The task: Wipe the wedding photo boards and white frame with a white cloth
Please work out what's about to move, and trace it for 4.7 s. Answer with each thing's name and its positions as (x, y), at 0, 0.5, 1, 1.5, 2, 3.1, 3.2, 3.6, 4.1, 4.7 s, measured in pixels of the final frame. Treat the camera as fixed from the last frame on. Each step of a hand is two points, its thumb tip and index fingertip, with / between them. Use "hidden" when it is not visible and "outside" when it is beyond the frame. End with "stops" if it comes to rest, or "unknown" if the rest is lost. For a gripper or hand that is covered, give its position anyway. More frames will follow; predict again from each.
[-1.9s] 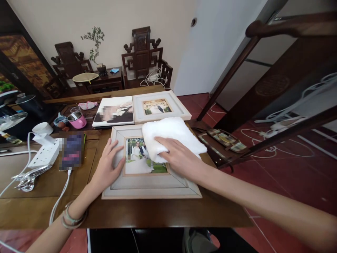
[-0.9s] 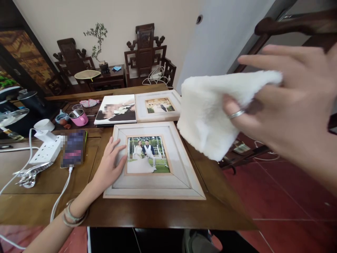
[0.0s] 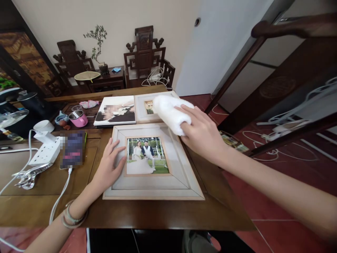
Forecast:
white fluffy cloth: (174, 113) (172, 143) (167, 129) (176, 150) (182, 164) (180, 192) (172, 168) (170, 140) (172, 149) (182, 189)
left hand: (125, 157)/(127, 149) (125, 157)/(127, 149) (119, 156)/(126, 149) (115, 157)/(126, 149) (116, 156)/(125, 146) (121, 155)/(126, 145) (121, 155)/(126, 145) (117, 156)/(126, 145) (116, 158)/(126, 145) (122, 156)/(127, 145)
right hand: (181, 133)/(173, 133) (166, 163)/(159, 162) (175, 142)/(159, 142) (179, 170)/(160, 163) (176, 188)/(164, 183) (175, 217)/(159, 212) (175, 191)/(155, 188) (175, 153)/(158, 154) (181, 170)/(157, 164) (168, 204)/(160, 207)

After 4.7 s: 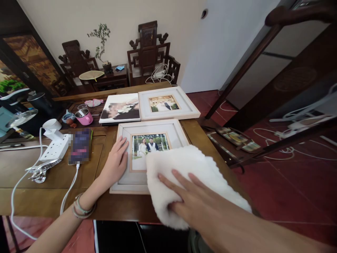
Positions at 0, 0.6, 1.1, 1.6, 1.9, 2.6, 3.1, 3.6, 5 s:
white fluffy cloth: (189, 184) (178, 134) (183, 152) (191, 181) (178, 127) (175, 147) (172, 167) (166, 123) (157, 149)
right hand: (174, 199)/(166, 202) (187, 155)/(167, 152) (187, 174)/(164, 165) (194, 205)/(167, 195) (184, 144)/(164, 138) (176, 169)/(155, 161) (175, 193)/(151, 181) (168, 141)/(151, 136) (157, 175)/(138, 164)

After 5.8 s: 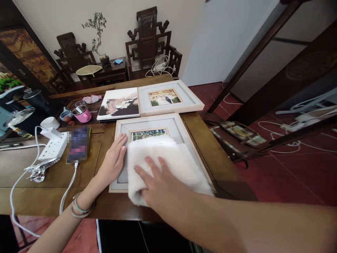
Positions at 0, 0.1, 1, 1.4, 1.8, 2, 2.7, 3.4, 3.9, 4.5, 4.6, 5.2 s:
white fluffy cloth: (164, 170) (179, 172) (208, 181) (200, 187) (206, 143) (208, 142) (138, 118) (188, 115) (198, 143) (215, 190) (211, 185) (208, 164)
left hand: (126, 147)/(129, 137) (126, 147)/(130, 138) (131, 152)/(132, 141) (128, 150)/(132, 140) (129, 150)/(132, 141) (128, 149)/(131, 140) (125, 151)/(132, 139) (120, 153)/(131, 140) stops
right hand: (147, 197)/(143, 193) (154, 197)/(149, 195) (181, 204)/(182, 207) (176, 217)/(175, 213) (208, 162)/(188, 162) (199, 164)/(186, 163) (142, 132)/(130, 134) (192, 128)/(178, 135) (209, 162)/(184, 161) (198, 211)/(187, 208) (198, 210)/(184, 203) (201, 191)/(184, 183)

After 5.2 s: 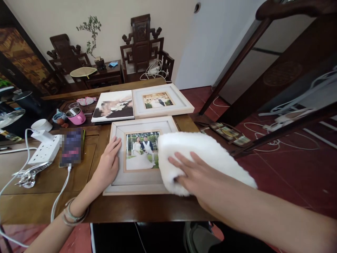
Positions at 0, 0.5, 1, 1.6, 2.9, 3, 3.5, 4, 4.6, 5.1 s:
white fluffy cloth: (198, 163) (174, 126) (191, 184) (172, 143) (164, 144) (160, 128) (164, 178) (146, 132) (138, 123) (152, 174)
left hand: (116, 156)/(124, 141) (117, 155)/(125, 143) (120, 153)/(125, 141) (120, 154)/(125, 141) (120, 154)/(124, 141) (119, 154)/(124, 141) (119, 154)/(124, 141) (119, 154)/(125, 141) (118, 152)/(116, 133) (117, 151)/(120, 138)
right hand: (191, 190)/(177, 182) (176, 139)/(159, 136) (178, 210)/(168, 204) (163, 166)/(154, 162) (165, 166)/(146, 161) (162, 148)/(145, 146) (167, 215)/(141, 198) (143, 155)/(134, 151) (132, 144)/(125, 141) (138, 203)/(133, 195)

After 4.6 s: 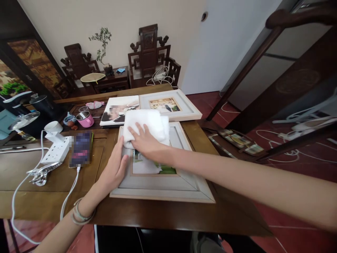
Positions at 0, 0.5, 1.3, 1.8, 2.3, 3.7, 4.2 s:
white fluffy cloth: (146, 128) (159, 179) (193, 188) (160, 185) (220, 175) (219, 175) (184, 128)
left hand: (127, 156)/(124, 137) (126, 154)/(128, 141) (129, 155)/(134, 147) stops
right hand: (139, 148)/(132, 144) (145, 207)/(140, 198) (170, 216)/(166, 210) (149, 224)/(138, 207) (225, 205)/(209, 208) (208, 209)/(194, 201) (185, 147)/(168, 142)

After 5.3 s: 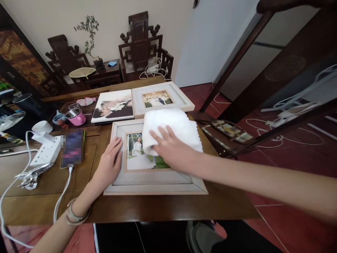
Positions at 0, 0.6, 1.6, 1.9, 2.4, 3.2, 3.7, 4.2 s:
white fluffy cloth: (171, 132) (166, 127) (168, 125) (171, 159) (154, 124) (147, 130) (146, 139) (142, 157)
left hand: (122, 152)/(125, 141) (122, 152)/(126, 142) (121, 152)/(125, 142) (121, 152)/(125, 141) (122, 152)/(126, 142) (122, 152)/(127, 141) (120, 151)/(120, 136) (113, 152)/(118, 135)
right hand: (165, 150)/(155, 146) (166, 145)/(152, 140) (169, 144)/(155, 139) (172, 186)/(155, 180) (152, 144)/(142, 140) (144, 150)/(135, 147) (144, 156)/(132, 155) (129, 184)/(124, 179)

